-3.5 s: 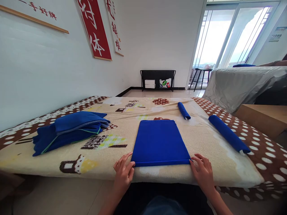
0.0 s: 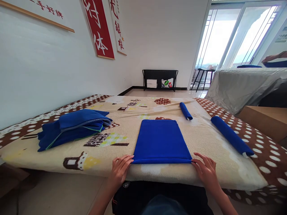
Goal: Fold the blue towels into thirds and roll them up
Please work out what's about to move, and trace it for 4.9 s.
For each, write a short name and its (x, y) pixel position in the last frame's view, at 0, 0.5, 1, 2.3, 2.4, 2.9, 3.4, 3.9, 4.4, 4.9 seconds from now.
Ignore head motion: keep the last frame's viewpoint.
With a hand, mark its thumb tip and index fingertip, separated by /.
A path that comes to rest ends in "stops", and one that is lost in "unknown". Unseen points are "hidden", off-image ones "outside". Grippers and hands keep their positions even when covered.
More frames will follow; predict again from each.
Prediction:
left hand: (129, 164)/(135, 161) (129, 167)/(131, 168) (131, 162)/(132, 164) (157, 169)/(164, 159) (153, 168)/(159, 158) (158, 167)/(164, 157) (138, 161)/(141, 151) (141, 163)/(146, 158) (133, 161)/(134, 163) (144, 165)/(152, 161)
right hand: (194, 163)/(192, 161) (196, 168)/(195, 168) (193, 161)/(191, 161) (167, 171)/(162, 160) (171, 169)/(167, 157) (166, 167)/(161, 158) (182, 162)/(182, 153) (182, 164)/(178, 157) (188, 161)/(189, 161) (179, 169)/(170, 162)

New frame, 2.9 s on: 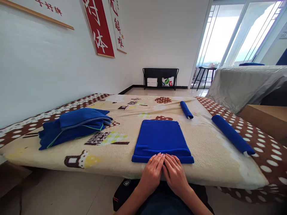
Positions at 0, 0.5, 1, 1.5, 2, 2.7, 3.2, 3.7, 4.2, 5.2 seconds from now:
left hand: (159, 165)/(165, 155) (138, 160)/(141, 150) (141, 162)/(146, 157) (133, 160)/(135, 161) (145, 164)/(153, 160) (132, 164)/(139, 157) (132, 158)/(138, 154) (134, 158)/(139, 152) (146, 159)/(149, 151) (141, 156)/(142, 148)
right hand: (166, 166)/(162, 157) (183, 161)/(183, 151) (183, 163)/(179, 156) (189, 160)/(190, 160) (180, 168)/(171, 160) (191, 166)/(187, 157) (193, 161)/(190, 157) (190, 158)/(187, 155) (177, 161)/(175, 151) (181, 158)/(182, 149)

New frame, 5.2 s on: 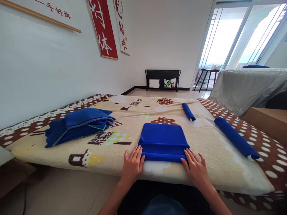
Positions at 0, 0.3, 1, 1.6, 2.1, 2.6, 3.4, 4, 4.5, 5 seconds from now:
left hand: (143, 157)/(144, 148) (150, 159)/(157, 150) (141, 154)/(143, 145) (136, 161)/(144, 153) (136, 159)/(143, 155) (136, 161)/(141, 159) (157, 158)/(159, 151) (161, 158)/(164, 150) (145, 151)/(146, 146) (160, 151)/(160, 145)
right hand: (183, 160)/(184, 151) (173, 161)/(167, 153) (183, 157)/(183, 148) (192, 165)/(187, 157) (193, 161)/(188, 158) (194, 163)/(189, 161) (170, 160)/(170, 150) (167, 158)/(165, 150) (182, 154)/(184, 147) (170, 152)/(171, 146)

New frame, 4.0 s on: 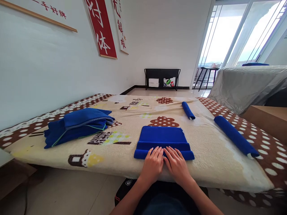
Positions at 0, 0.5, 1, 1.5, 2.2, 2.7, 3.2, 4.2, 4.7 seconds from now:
left hand: (161, 157)/(164, 150) (144, 150)/(146, 146) (160, 150)/(160, 144) (136, 153)/(139, 146) (139, 154)/(146, 150) (149, 154)/(154, 150) (148, 155)/(150, 147) (146, 152)/(148, 146) (153, 148)/(154, 143)
right hand: (167, 157)/(164, 150) (182, 153)/(184, 146) (170, 151)/(171, 145) (192, 156)/(188, 147) (191, 155)/(185, 151) (181, 156)/(174, 151) (182, 156)/(181, 148) (179, 151)/(179, 147) (173, 148)/(173, 143)

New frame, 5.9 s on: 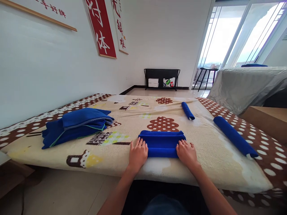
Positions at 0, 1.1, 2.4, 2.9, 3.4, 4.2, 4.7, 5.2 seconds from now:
blue towel: (162, 145) (162, 145) (163, 147) (162, 147) (162, 147) (162, 148) (162, 145) (163, 152)
left hand: (148, 145)/(148, 142) (137, 161)/(145, 153) (161, 150)/(160, 145) (146, 145)/(145, 140) (155, 148)/(156, 142) (142, 156)/(148, 148) (143, 153)/(149, 146) (143, 154)/(150, 150)
right hand: (177, 145)/(177, 143) (189, 159)/(182, 152) (166, 150)/(167, 144) (178, 146)/(178, 141) (174, 147)/(172, 141) (185, 155)/(181, 147) (184, 153)/(179, 147) (183, 156)/(177, 150)

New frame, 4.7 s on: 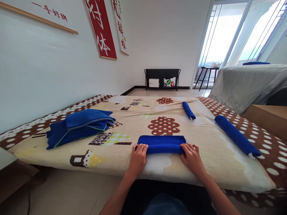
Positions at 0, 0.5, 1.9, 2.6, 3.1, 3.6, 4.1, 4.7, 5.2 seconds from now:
blue towel: (162, 145) (163, 151) (163, 149) (163, 150) (163, 149) (162, 149) (163, 150) (168, 145) (181, 133)
left hand: (143, 153)/(150, 146) (144, 154)/(151, 150) (140, 154)/(146, 146) (162, 155)/(165, 145) (149, 156)/(149, 144) (141, 154)/(145, 143) (140, 154)/(144, 144) (144, 157)/(147, 148) (171, 163)/(171, 154)
right hand: (185, 153)/(179, 146) (184, 155)/(177, 149) (189, 155)/(185, 148) (169, 155)/(164, 144) (182, 154)/(178, 144) (188, 154)/(183, 144) (188, 154)/(183, 145) (194, 140)/(190, 131) (184, 113)/(179, 106)

